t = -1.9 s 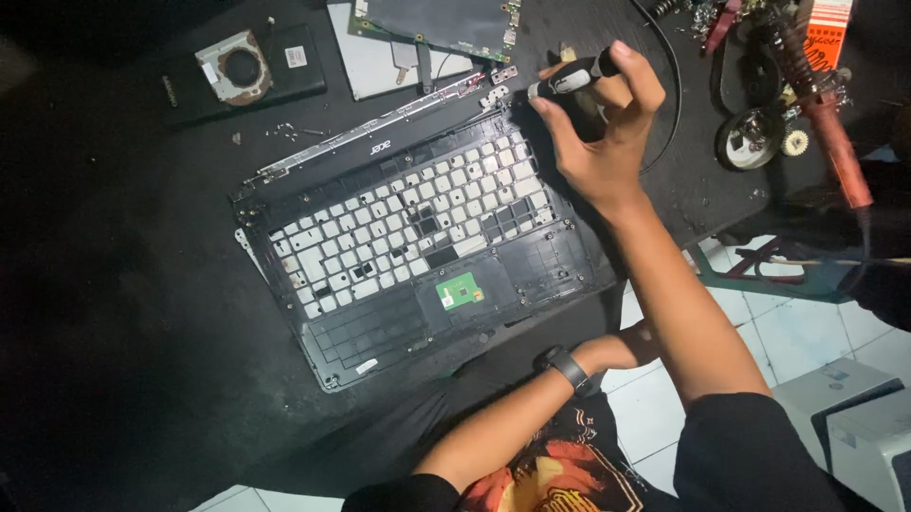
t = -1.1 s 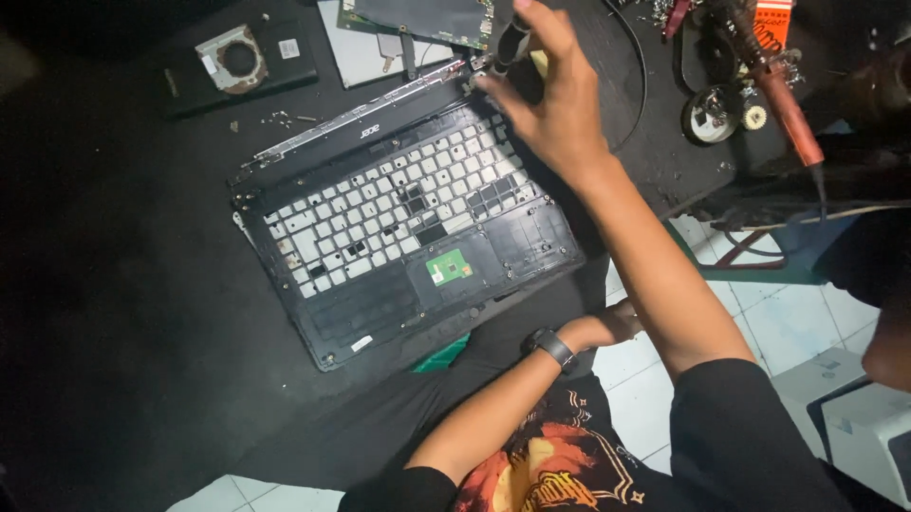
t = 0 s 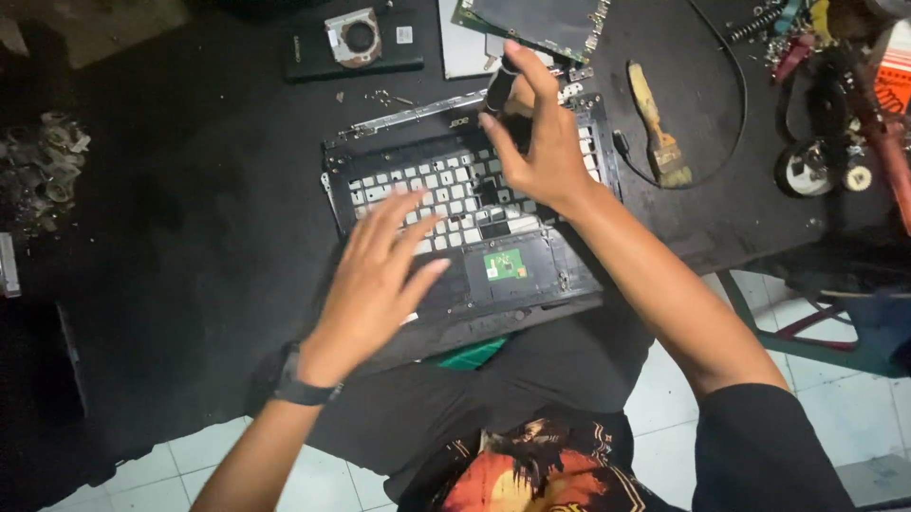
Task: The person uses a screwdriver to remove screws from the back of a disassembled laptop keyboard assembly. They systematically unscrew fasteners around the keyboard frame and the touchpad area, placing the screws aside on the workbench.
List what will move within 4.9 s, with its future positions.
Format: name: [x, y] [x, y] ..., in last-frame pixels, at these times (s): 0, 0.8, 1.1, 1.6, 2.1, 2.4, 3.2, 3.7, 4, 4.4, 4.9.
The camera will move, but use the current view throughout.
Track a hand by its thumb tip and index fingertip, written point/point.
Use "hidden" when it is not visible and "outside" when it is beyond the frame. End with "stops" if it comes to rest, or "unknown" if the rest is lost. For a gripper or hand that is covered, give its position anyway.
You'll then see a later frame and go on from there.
black and silver screwdriver: [500, 87] [499, 89] [493, 92] [491, 93] [492, 97] [498, 91] [380, 93] [388, 97] [375, 127] stops
left hand: [444, 263]/[441, 213] [444, 248]/[422, 187] [450, 245]/[422, 185] [449, 245]/[426, 187] [449, 243]/[424, 184] [449, 242]/[424, 184] [447, 242]/[418, 189] stops
right hand: [483, 112]/[514, 50] [474, 115]/[505, 56] [472, 117]/[513, 62] [476, 114]/[503, 61] [475, 115]/[503, 61] [469, 118]/[504, 60] [372, 120]/[382, 54] [377, 125]/[387, 62] [377, 144]/[358, 102] [384, 143]/[366, 100] [369, 143]/[361, 102]

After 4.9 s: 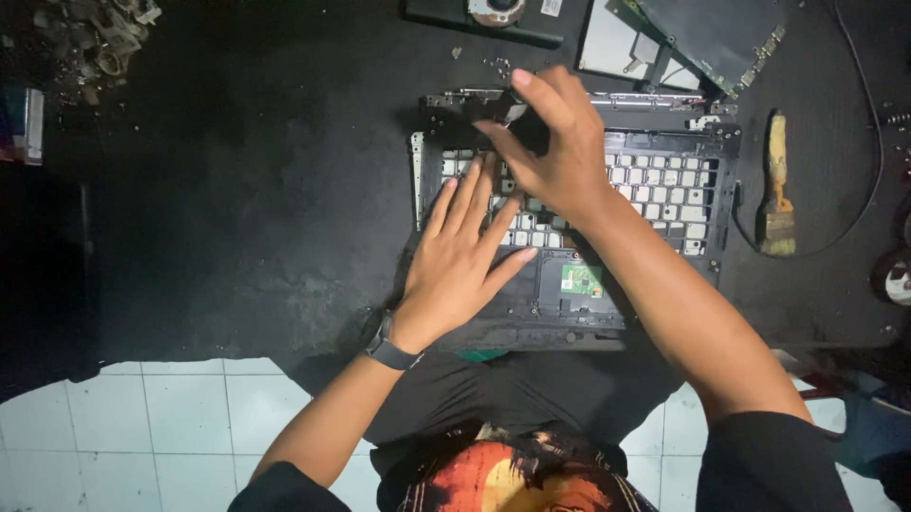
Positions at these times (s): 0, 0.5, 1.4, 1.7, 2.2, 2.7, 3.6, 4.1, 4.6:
black and silver screwdriver: [512, 108] [507, 104] [454, 52] [457, 58] [459, 65] [447, 82] [452, 79] stops
left hand: [535, 251]/[522, 189] [535, 250]/[519, 192] [531, 253]/[510, 202] stops
right hand: [485, 120]/[518, 79] [484, 120]/[524, 71] [439, 88]/[476, 12] [437, 93]/[475, 25] [439, 96]/[472, 33] [439, 109]/[451, 48] [434, 102]/[459, 41] [436, 101]/[469, 46] [437, 100]/[468, 45]

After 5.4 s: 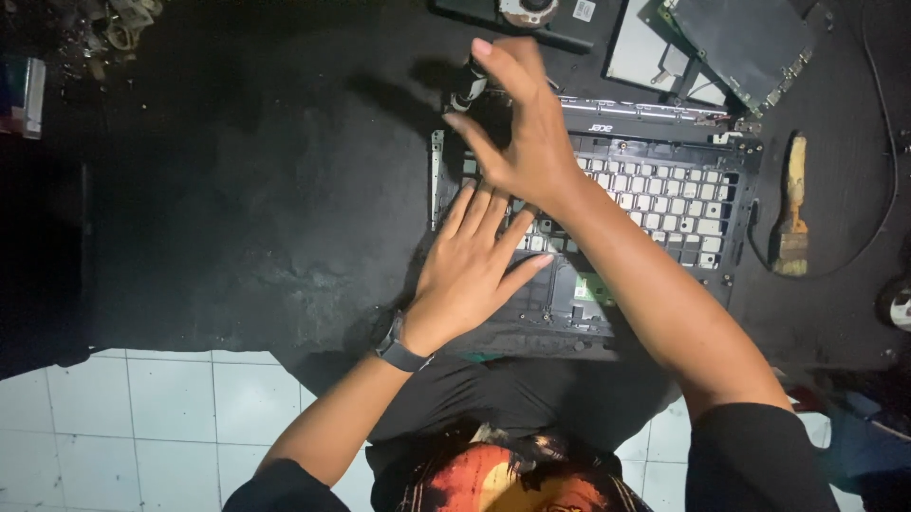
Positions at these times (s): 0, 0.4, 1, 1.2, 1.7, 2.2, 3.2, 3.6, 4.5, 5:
black and silver screwdriver: [468, 84] [477, 76] [479, 76] [474, 88] [482, 78] [482, 83] [469, 87] [467, 91] [489, 161] [483, 172]
left hand: [549, 257]/[527, 211] [548, 257]/[527, 209] [548, 257]/[527, 209] [548, 257]/[527, 209] [550, 257]/[528, 208] [538, 253]/[518, 227] [450, 306]/[460, 182] [449, 307]/[459, 186] [457, 292]/[459, 165] [453, 283]/[456, 160]
right hand: [455, 110]/[487, 46] [463, 107]/[489, 42] [451, 109]/[498, 38] [447, 121]/[485, 49] [457, 106]/[505, 49] [458, 111]/[500, 52] [441, 122]/[481, 45] [454, 117]/[474, 53] [460, 186]/[514, 123] [458, 194]/[502, 140]

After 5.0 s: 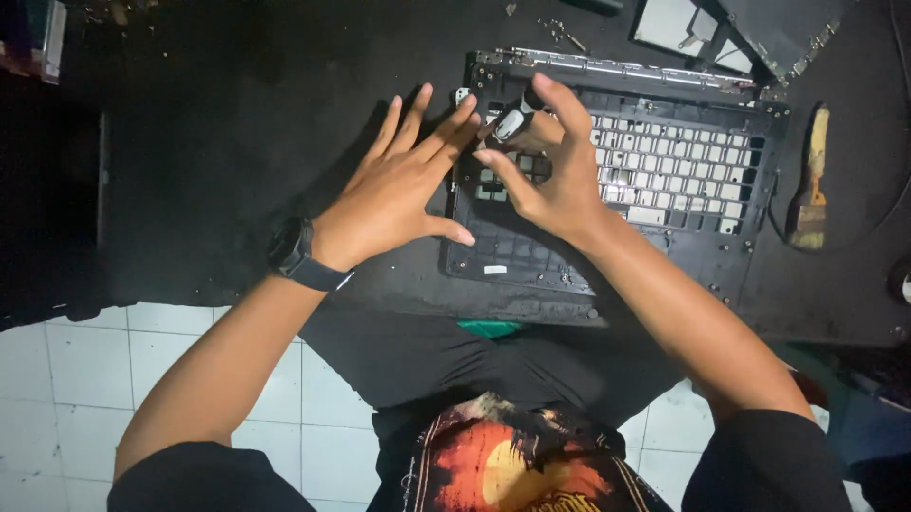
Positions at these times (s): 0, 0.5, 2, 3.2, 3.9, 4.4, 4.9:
black and silver screwdriver: [511, 122] [494, 132] [483, 156] [521, 233] [479, 289] [549, 279] [622, 265]
right hand: [482, 149]/[534, 86] [471, 164]/[513, 95] [465, 181]/[489, 117] [487, 257]/[553, 199] [456, 305]/[471, 261] [518, 278]/[569, 276] [582, 272]/[660, 261]

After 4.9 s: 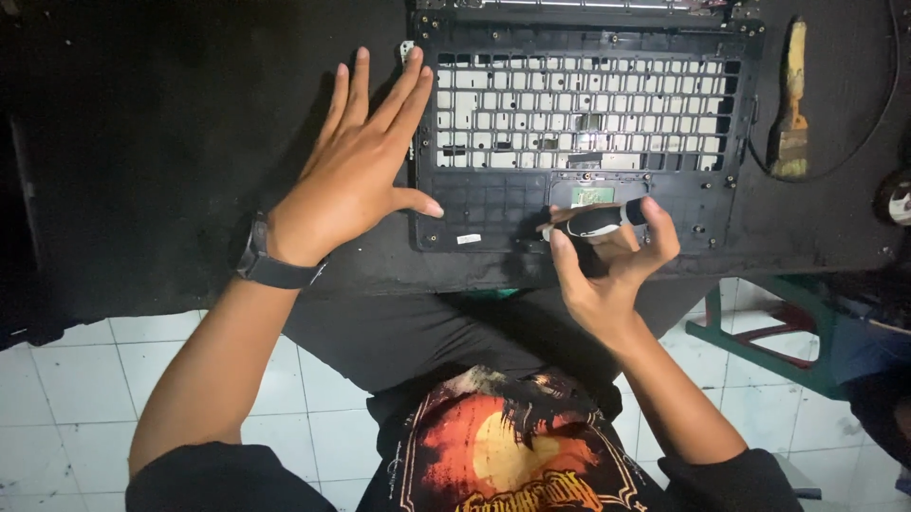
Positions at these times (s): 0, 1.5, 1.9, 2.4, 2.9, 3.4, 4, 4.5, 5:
black and silver screwdriver: [595, 220] [625, 232] [597, 242] [579, 259] [676, 179] [649, 174] [637, 179] [644, 182] [794, 170]
right hand: [555, 233]/[633, 211] [587, 240]/[673, 227] [568, 250]/[638, 254] [549, 256]/[601, 268] [630, 183]/[737, 176] [608, 182]/[698, 169] [605, 186]/[673, 175] [606, 183]/[692, 176] [730, 168]/[876, 170]

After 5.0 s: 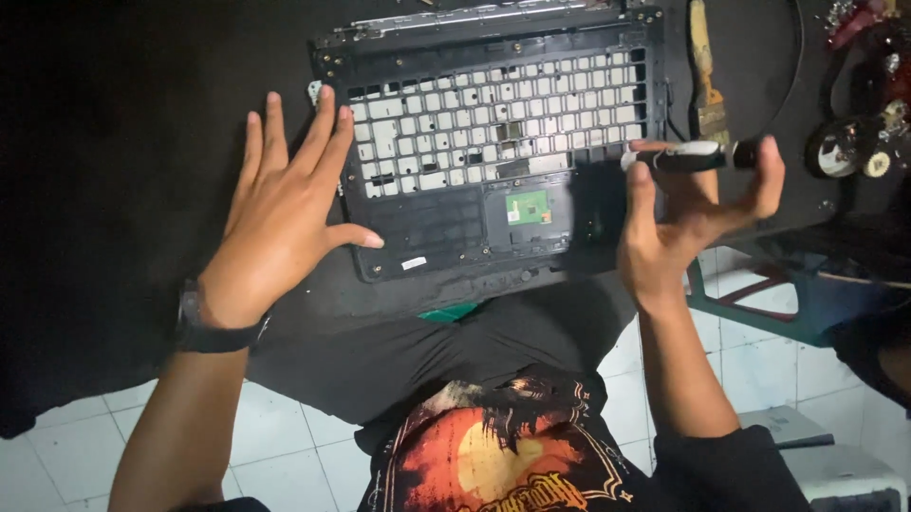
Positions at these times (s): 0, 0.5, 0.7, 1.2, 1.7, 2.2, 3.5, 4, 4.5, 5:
black and silver screwdriver: [690, 156] [660, 158] [628, 162] [617, 167] [711, 183] [686, 204] [685, 226] [674, 223] [644, 240] [651, 240]
right hand: [639, 160]/[755, 151] [615, 166]/[715, 148] [597, 181]/[663, 149] [589, 177]/[659, 149] [644, 193]/[772, 177] [630, 218]/[737, 195] [633, 229]/[708, 211] [627, 230]/[723, 214] [611, 246]/[686, 248] [606, 248]/[695, 242]

